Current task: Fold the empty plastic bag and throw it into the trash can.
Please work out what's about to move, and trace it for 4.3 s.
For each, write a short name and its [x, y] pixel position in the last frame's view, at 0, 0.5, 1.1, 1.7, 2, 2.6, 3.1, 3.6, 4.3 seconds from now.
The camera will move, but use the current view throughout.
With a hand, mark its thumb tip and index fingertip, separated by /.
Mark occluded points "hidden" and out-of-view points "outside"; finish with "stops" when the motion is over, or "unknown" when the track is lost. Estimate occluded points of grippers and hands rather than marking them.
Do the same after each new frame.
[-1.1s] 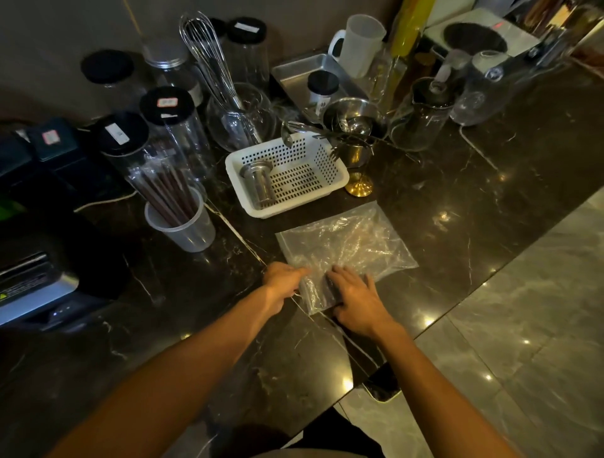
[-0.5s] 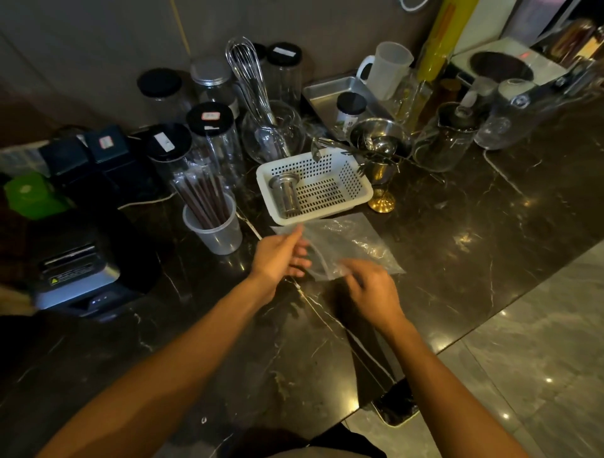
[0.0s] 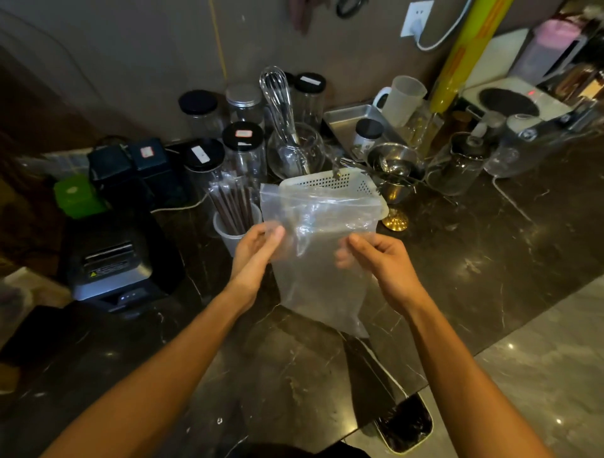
clear plastic zip bag: [321, 255] [240, 296] [195, 284] [209, 274] [210, 286] [202, 282] [208, 277] [217, 293] [230, 275]
left hand: [277, 229]/[283, 232] [192, 258]/[205, 270] [154, 288]/[166, 298] [158, 283]/[170, 287] [158, 284]/[136, 251] [163, 282]/[166, 280] [153, 269]/[155, 259] [196, 301]/[196, 274] [193, 271]/[203, 264]
right hand: [351, 239]/[341, 247] [264, 231]/[272, 253] [228, 257]/[229, 268] [252, 246]/[249, 262] [252, 251]/[251, 219] [246, 249]/[239, 251] [240, 257]/[241, 259] [232, 271]/[241, 241] [244, 261]/[240, 264]

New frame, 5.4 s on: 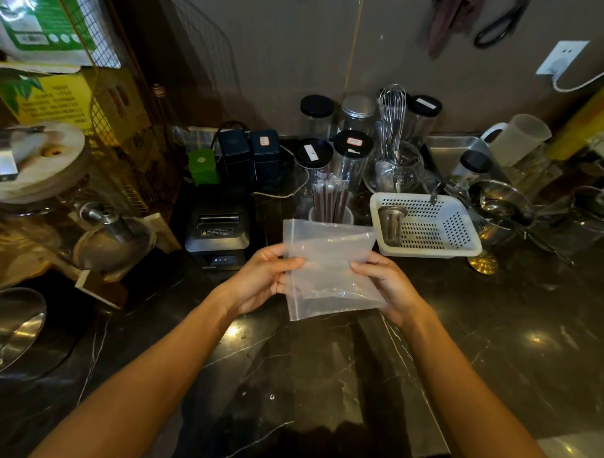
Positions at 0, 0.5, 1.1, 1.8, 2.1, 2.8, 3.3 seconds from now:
clear plastic zip bag: [331, 269] [330, 286] [332, 283] [375, 324] [431, 358] outside outside
left hand: [301, 264]/[313, 250] [294, 263]/[313, 269] [305, 257]/[316, 262] [354, 316]/[363, 298] [405, 343]/[417, 328] outside outside
right hand: [351, 268]/[342, 254] [370, 254]/[343, 267] [353, 280]/[355, 274] [405, 342]/[399, 333] [459, 380]/[451, 371] outside outside

